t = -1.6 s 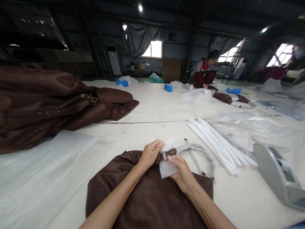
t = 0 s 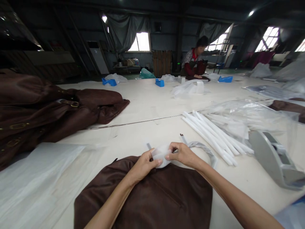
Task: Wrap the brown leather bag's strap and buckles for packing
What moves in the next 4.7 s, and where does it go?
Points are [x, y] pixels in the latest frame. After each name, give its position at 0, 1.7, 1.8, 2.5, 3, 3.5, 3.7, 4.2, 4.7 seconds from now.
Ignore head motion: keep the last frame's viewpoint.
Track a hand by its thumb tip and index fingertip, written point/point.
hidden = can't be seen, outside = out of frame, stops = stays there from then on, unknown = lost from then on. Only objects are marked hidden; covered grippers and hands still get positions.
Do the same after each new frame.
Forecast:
small white wrapping sheet: [162, 156] [163, 161] [167, 159] hidden hidden hidden [167, 151] [165, 152] [166, 154]
piece of clear tape: hidden hidden hidden [294, 159] outside [304, 192] [268, 184] [166, 158] [166, 158]
left hand: [164, 162]/[165, 156] [165, 160]/[163, 164] [166, 158]/[161, 163] unknown
right hand: [166, 158]/[170, 154] [171, 158]/[168, 163] [175, 156]/[169, 158] [299, 157]/[304, 163] outside [302, 186]/outside [268, 182]/[271, 191] [167, 156]/[172, 163] [167, 157]/[170, 163]

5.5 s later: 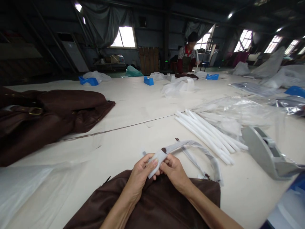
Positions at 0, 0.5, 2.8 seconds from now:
brown leather bag: [150, 207] [158, 196] [153, 194]
left hand: [159, 160]/[161, 158] [160, 161]/[158, 153] [136, 209]/[139, 178]
right hand: [158, 162]/[157, 164] [157, 160]/[156, 162] outside

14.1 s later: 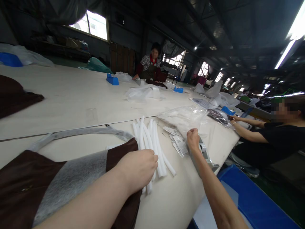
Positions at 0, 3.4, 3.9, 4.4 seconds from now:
brown leather bag: [67, 188] hidden hidden outside
white barcode tag: hidden [128, 124] [94, 143] [81, 140]
white barcode tag: hidden [89, 148] [86, 147] [75, 143]

